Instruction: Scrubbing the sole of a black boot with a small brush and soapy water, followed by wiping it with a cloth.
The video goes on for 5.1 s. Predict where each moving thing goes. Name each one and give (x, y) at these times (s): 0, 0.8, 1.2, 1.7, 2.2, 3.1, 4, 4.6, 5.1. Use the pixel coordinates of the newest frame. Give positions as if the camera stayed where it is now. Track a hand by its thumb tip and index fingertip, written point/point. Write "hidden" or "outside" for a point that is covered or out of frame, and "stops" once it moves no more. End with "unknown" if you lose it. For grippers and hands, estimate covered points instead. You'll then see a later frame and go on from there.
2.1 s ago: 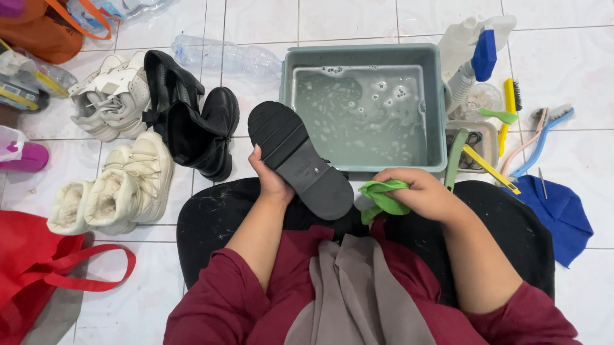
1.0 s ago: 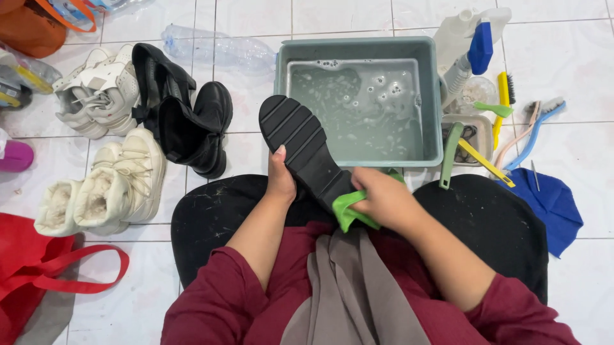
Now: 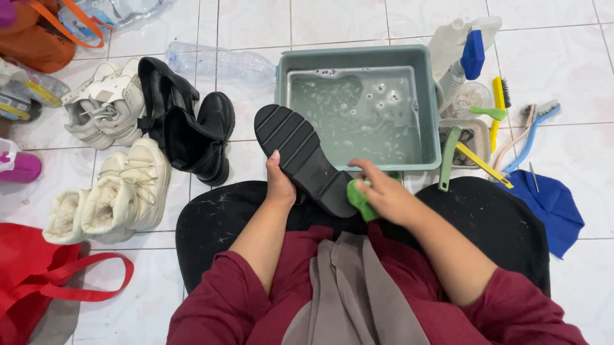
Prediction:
black ankle boot: (305, 163) (303, 161) (302, 163) (307, 165) (304, 163) (307, 165) (319, 173) (324, 181) (333, 168)
green cloth: (361, 197) (378, 185) (366, 209) (375, 200) (371, 209) (372, 210) (370, 198) (394, 208) (376, 200)
left hand: (272, 151)/(285, 139) (261, 151)/(281, 139) (261, 152)/(282, 140) (265, 152)/(286, 141) (264, 153)/(284, 141) (271, 156)/(286, 142) (326, 144)/(243, 132) (308, 115)/(258, 144) (373, 183)/(288, 139)
right hand: (356, 181)/(349, 161) (387, 178)/(376, 172) (365, 187)/(362, 186) (381, 171)/(368, 164) (361, 191)/(368, 182) (361, 188)/(366, 191) (370, 190)/(367, 166) (400, 184)/(386, 168) (386, 173)/(392, 179)

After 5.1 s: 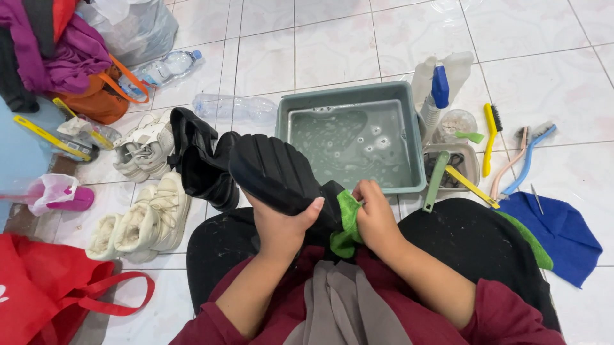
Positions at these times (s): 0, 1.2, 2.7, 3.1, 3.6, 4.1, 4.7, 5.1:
black ankle boot: (293, 192) (339, 227) (305, 175) (326, 224) (329, 226) (331, 229) stops
green cloth: (346, 222) (373, 220) stops
flat yellow-handled brush: (470, 185) (470, 185) (470, 185) (470, 185) (470, 185) (464, 171) (453, 172) (442, 172)
left hand: (327, 203)/(256, 169) (389, 242)/(332, 167) (239, 176)/(285, 157) (288, 181)/(313, 195) (287, 189)/(314, 189) (299, 190)/(316, 197) (303, 183)/(325, 199) (304, 183)/(324, 200)
right hand: (347, 197)/(355, 202) (363, 190)/(362, 151) (334, 202)/(314, 240) (460, 160)/(471, 161) (493, 200)/(491, 201) (490, 180)/(494, 195) (433, 181)/(451, 172) (435, 186)/(449, 176)

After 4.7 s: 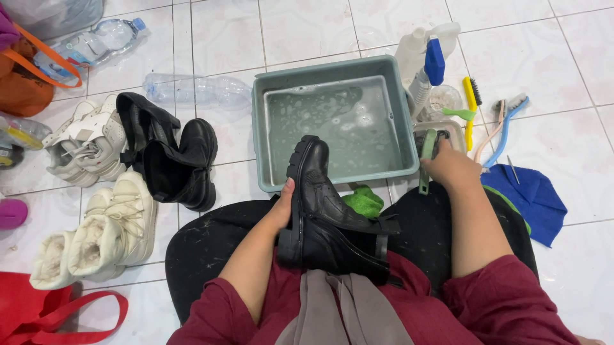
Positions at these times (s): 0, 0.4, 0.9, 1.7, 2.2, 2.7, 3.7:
pale green brush: (427, 159) (430, 153) (427, 155) (430, 135) (399, 161) (391, 163) (349, 162)
flat yellow-handled brush: (454, 149) (451, 153) (446, 160) stops
left hand: (289, 170)/(312, 184) (289, 170)/(311, 184) (289, 175)/(306, 187) (291, 174)/(306, 187) (290, 173)/(302, 185) (281, 171)/(308, 181) (300, 177)/(305, 173)
right hand: (426, 158)/(442, 146) (427, 162)/(439, 150) (419, 168)/(428, 160) (431, 160)/(446, 157) (416, 179)/(424, 172) (408, 177)/(415, 173) (370, 150)/(379, 167)

